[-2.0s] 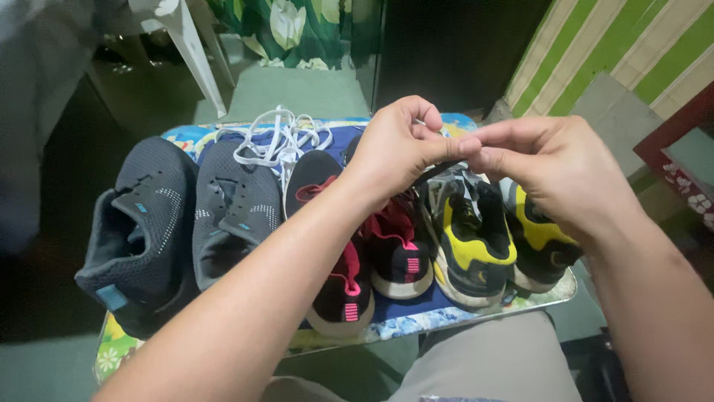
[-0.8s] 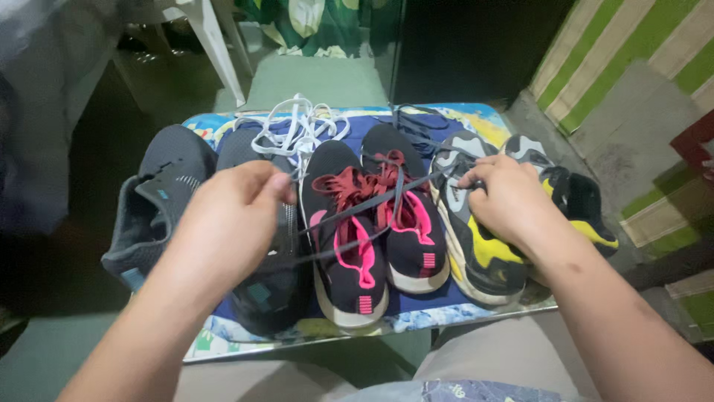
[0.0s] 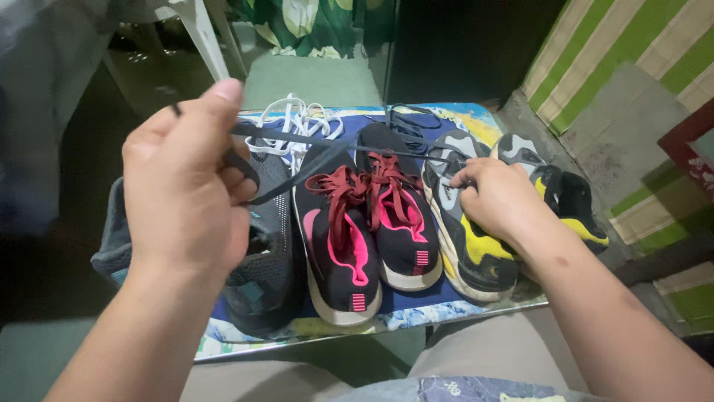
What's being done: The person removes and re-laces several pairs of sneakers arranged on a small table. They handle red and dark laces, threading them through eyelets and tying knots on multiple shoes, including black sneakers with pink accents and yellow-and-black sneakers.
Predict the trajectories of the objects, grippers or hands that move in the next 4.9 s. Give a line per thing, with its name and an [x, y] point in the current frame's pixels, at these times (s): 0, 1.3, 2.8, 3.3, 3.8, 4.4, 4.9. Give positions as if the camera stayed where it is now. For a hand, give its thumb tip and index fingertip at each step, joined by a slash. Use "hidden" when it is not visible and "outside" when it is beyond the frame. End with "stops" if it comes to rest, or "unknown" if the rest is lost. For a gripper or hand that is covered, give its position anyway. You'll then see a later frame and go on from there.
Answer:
dark gray flat shoelace: [318, 151] [383, 162] [398, 211] [464, 176] [497, 172] [538, 141] [496, 163]
left hand: [226, 94]/[221, 145] [377, 182]/[356, 167] [450, 128]/[436, 131] [419, 164]/[412, 155] [472, 125]/[487, 98] [530, 106]/[520, 105] [534, 102]/[524, 131]
right hand: [470, 193]/[455, 187] [440, 198]/[459, 186] [449, 169]/[444, 164] [529, 186]/[522, 196] [574, 175]/[557, 184] [579, 156]/[578, 193] [537, 172]/[513, 169]

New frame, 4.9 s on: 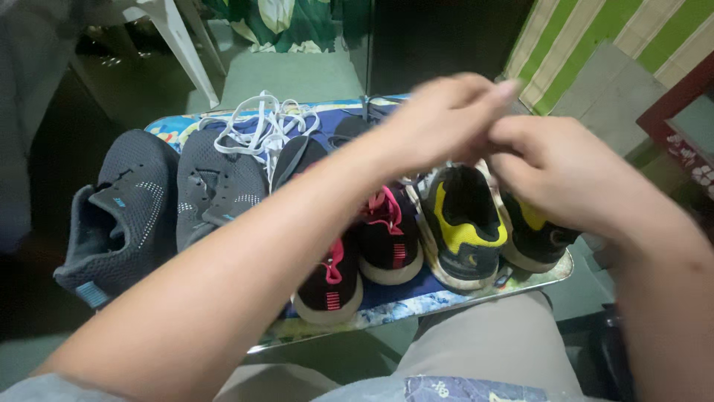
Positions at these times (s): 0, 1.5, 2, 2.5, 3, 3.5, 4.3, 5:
dark gray flat shoelace: [474, 154] [367, 143] [368, 144] [457, 144] [472, 160] [494, 127] [496, 179] [483, 103]
left hand: [509, 90]/[501, 119] [459, 156]/[454, 154] [466, 158]/[456, 157] [456, 166]/[440, 147] [447, 168]/[421, 111] [444, 170]/[404, 120] [450, 175]/[406, 144] [407, 81]/[391, 104]
right hand: [516, 161]/[492, 159] [481, 162]/[474, 160] [479, 163]/[475, 163] [493, 117]/[483, 126] [489, 158]/[501, 162] [505, 143]/[491, 148] [511, 143]/[499, 157] [537, 130]/[529, 124]

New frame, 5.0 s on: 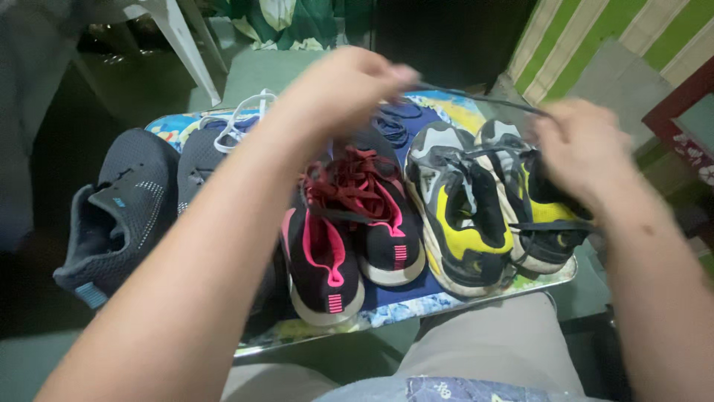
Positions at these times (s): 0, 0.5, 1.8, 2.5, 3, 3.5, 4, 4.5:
dark gray flat shoelace: [485, 99] [496, 86] [441, 163] [542, 168] stops
left hand: [407, 77]/[391, 100] [416, 76]/[411, 93] [435, 160]/[417, 163] [425, 167]/[432, 161] [445, 170]/[417, 152] [450, 173]/[424, 155] [445, 176]/[428, 156] [451, 176]/[432, 154]
right hand: [540, 127]/[532, 121] [574, 108]/[559, 112] [451, 161]/[453, 151] [445, 171]/[451, 168] stops

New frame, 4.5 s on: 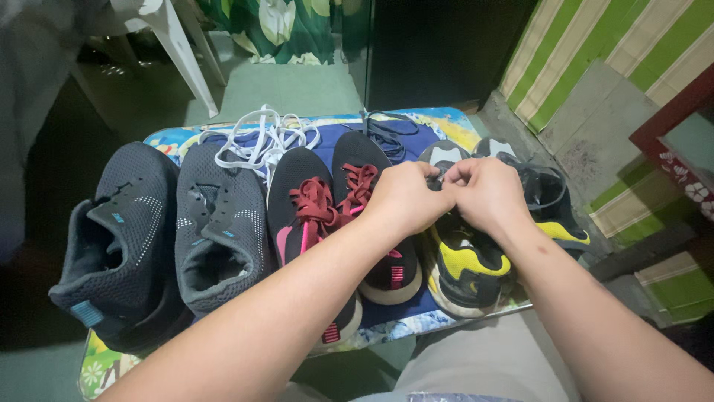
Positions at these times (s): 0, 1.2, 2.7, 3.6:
yellow, black and gray sneaker: [464, 234] [452, 230] [449, 225] [459, 229]
dark gray flat shoelace: [540, 184] [530, 185] [392, 173] [443, 175]
left hand: [450, 195]/[431, 172] [418, 173]/[419, 178] [366, 131]/[360, 131] [445, 141]/[431, 169]
right hand: [447, 191]/[449, 188] [441, 181]/[443, 179] [467, 204]/[472, 183] [464, 199]/[482, 191]

